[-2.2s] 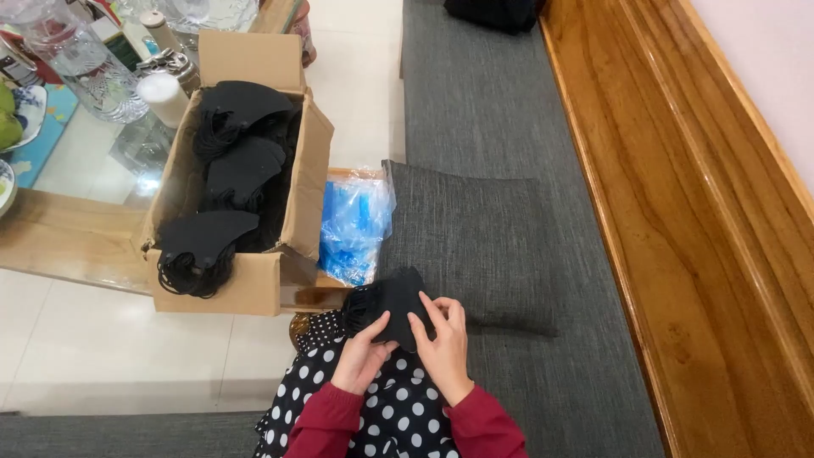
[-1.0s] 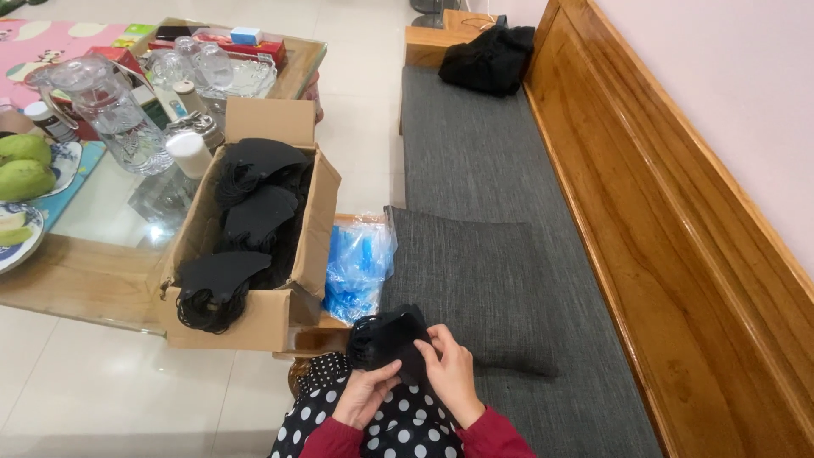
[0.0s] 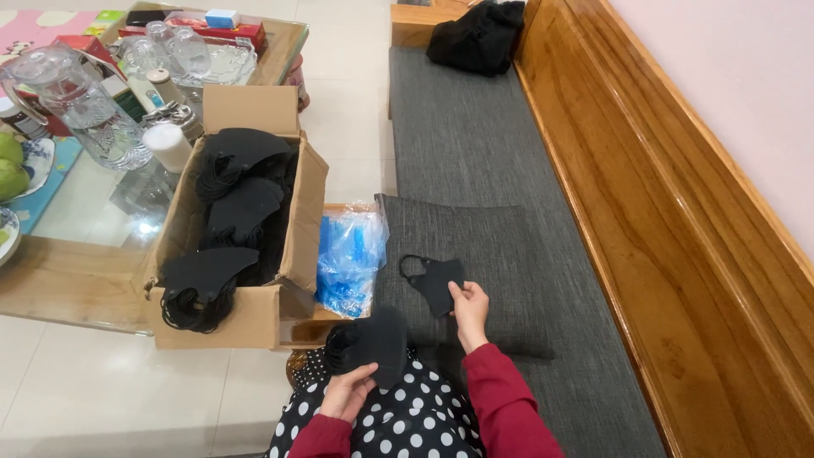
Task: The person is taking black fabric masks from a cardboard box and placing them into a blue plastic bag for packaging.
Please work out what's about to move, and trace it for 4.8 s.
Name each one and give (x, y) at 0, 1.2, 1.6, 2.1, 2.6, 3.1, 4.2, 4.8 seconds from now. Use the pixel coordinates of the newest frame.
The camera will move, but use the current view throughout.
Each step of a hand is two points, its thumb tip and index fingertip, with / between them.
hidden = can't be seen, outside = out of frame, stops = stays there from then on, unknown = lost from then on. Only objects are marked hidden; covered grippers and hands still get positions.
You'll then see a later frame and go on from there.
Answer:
stack of black fabric masks: (370, 346) (383, 328) (384, 327) (384, 328) (379, 343) (375, 342) (384, 336) (385, 331)
black fabric mask: hidden hidden hidden hidden (398, 312) (437, 283) stops
left hand: (369, 368)/(375, 364) (389, 351)/(391, 346) (391, 352)/(394, 348) (392, 353)/(396, 347) (386, 358)/(388, 346) (377, 362)/(381, 354) (387, 357)/(391, 351) (389, 353)/(392, 347)
right hand: (453, 284)/(456, 284) (417, 336)/(421, 314) (413, 336)/(423, 310) (412, 336)/(418, 328) (428, 315)/(426, 308) (453, 288)/(461, 281) (448, 295)/(456, 276) (419, 335)/(421, 314)

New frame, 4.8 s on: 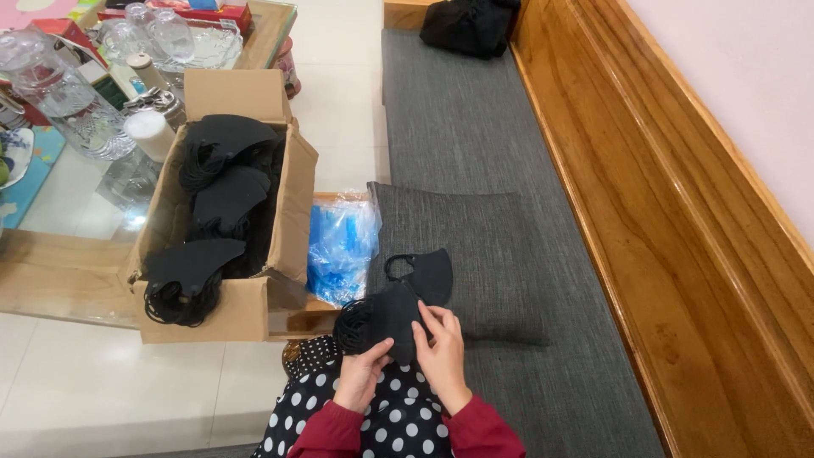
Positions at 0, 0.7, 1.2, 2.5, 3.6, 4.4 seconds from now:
right hand: (415, 326)/(417, 305) (414, 328)/(415, 322) (446, 274)/(449, 270) (446, 285)/(455, 281) (403, 328)/(406, 317) (445, 275)/(450, 268)

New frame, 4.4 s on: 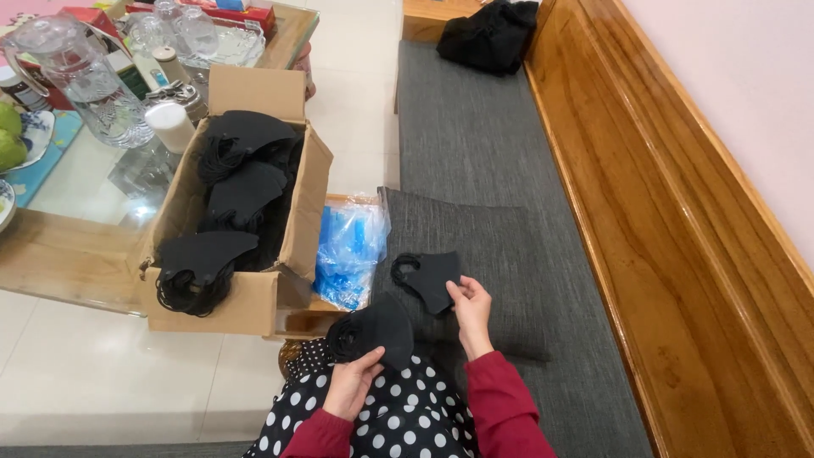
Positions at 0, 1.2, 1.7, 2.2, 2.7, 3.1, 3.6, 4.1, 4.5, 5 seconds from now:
right hand: (451, 285)/(456, 277) (435, 307)/(437, 295) (421, 326)/(419, 306) (411, 334)/(419, 326) (421, 332)/(422, 323) (455, 280)/(455, 278) (454, 285)/(460, 279) (451, 285)/(464, 276) (449, 295)/(454, 287) (418, 335)/(422, 313)

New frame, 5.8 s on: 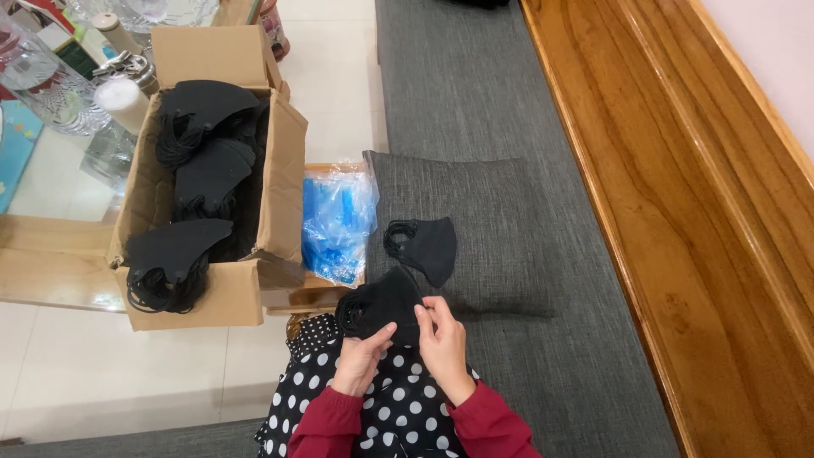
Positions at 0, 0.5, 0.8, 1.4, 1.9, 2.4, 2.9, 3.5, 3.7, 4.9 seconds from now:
black fabric mask: hidden hidden hidden hidden hidden hidden hidden (400, 280) (430, 241) (429, 246)
left hand: (390, 330)/(389, 319) (385, 331)/(390, 332) (386, 331)/(387, 332) (386, 334)/(391, 335) (385, 333)/(388, 339) (383, 328)/(384, 318) (382, 330)/(386, 327) (385, 331)/(388, 331) (384, 335)/(388, 339) (385, 335)/(386, 347)
right hand: (419, 310)/(421, 305) (449, 258)/(448, 250) (449, 248)/(449, 245) (448, 250)/(454, 245) (444, 257)/(454, 243) (418, 298)/(416, 290) (407, 319)/(411, 309) (423, 288)/(425, 280) (449, 250)/(452, 245) (416, 307)/(414, 297)

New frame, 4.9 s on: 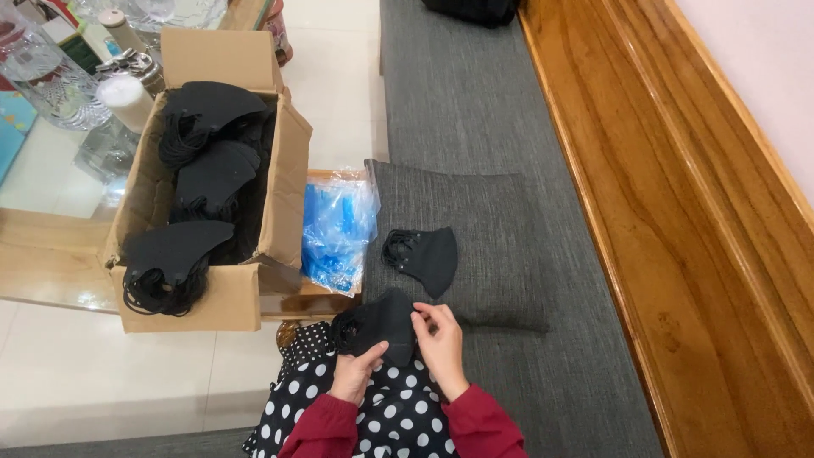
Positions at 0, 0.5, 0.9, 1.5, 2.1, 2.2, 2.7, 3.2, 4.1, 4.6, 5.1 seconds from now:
left hand: (381, 345)/(381, 357) (380, 346)/(383, 352) (381, 345)/(380, 341) (379, 344)/(382, 352) (380, 345)/(383, 354) (380, 346)/(383, 352) (379, 343)/(381, 350) (379, 343)/(380, 345) (381, 346)/(376, 333) (380, 345)/(377, 337) (379, 345)/(372, 332)
right hand: (414, 319)/(413, 308) (403, 335)/(408, 319) (404, 332)/(407, 321) (442, 262)/(449, 255) (442, 265)/(456, 246) (441, 267)/(460, 245) (441, 268)/(445, 253) (406, 328)/(410, 308) (407, 332)/(410, 322) (443, 264)/(444, 258) (441, 266)/(455, 250)

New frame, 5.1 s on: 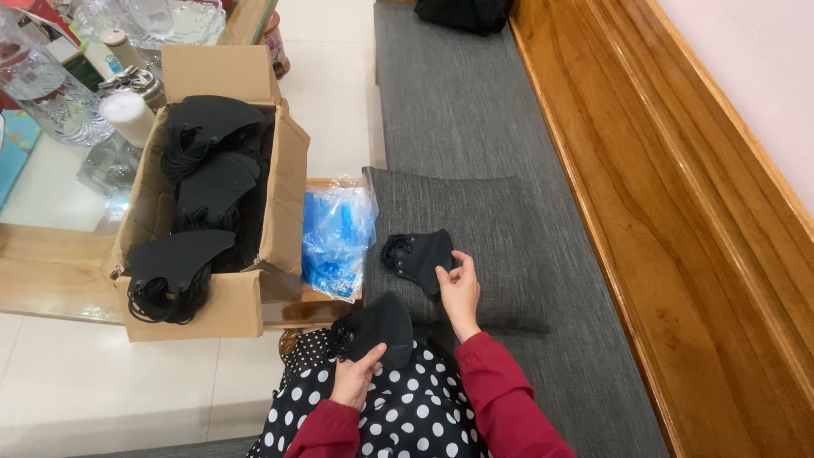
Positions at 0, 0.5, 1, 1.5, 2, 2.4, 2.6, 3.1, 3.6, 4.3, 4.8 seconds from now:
right hand: (440, 270)/(453, 254) (439, 272)/(445, 255) (409, 322)/(407, 310) (399, 340)/(404, 330) (404, 333)/(397, 322) (446, 266)/(450, 261) (446, 265)/(450, 261) (443, 270)/(460, 254) (423, 298)/(426, 293) (395, 341)/(398, 330) (408, 307)/(404, 300)

